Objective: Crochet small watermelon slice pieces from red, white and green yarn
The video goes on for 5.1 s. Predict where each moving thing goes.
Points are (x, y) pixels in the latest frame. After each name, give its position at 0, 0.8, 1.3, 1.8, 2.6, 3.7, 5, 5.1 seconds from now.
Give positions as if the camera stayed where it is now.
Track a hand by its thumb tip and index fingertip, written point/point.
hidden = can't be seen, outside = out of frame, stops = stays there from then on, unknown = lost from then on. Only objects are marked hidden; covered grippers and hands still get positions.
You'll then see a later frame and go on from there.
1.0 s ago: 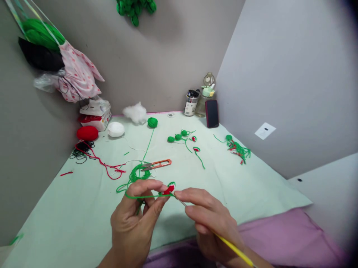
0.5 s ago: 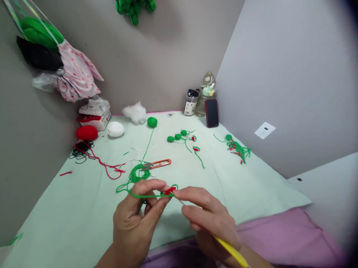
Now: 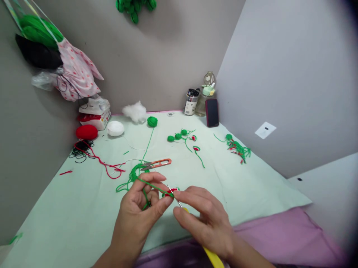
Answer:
yellow-handled crochet hook: (210, 254) (228, 253) (225, 255) (225, 255) (212, 255) (212, 187) (210, 228) (212, 227)
crocheted watermelon slice piece: (171, 193) (169, 190) (169, 189) (168, 190) (172, 191) (181, 196) (177, 190) (178, 190)
left hand: (171, 192)/(163, 180) (159, 194)/(163, 191) (159, 198)/(168, 196) (158, 196)/(162, 190) (166, 191)/(160, 179) (138, 161)/(144, 154) (172, 192)/(179, 176) (175, 193)/(179, 175)
right hand: (180, 208)/(169, 214) (189, 220)/(178, 211) (196, 227)/(178, 216) (192, 224)/(177, 216) (179, 209)/(166, 211) (189, 187)/(179, 192) (188, 202)/(177, 191) (187, 200)/(179, 191)

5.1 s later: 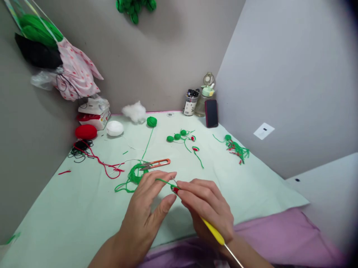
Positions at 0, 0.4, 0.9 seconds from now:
yellow-handled crochet hook: (209, 226) (197, 226) (218, 215)
left hand: (173, 193)/(177, 176) (178, 191)/(174, 168) (172, 190)/(170, 166)
right hand: (185, 200)/(177, 190) (182, 206)/(172, 199) (189, 203)/(180, 197)

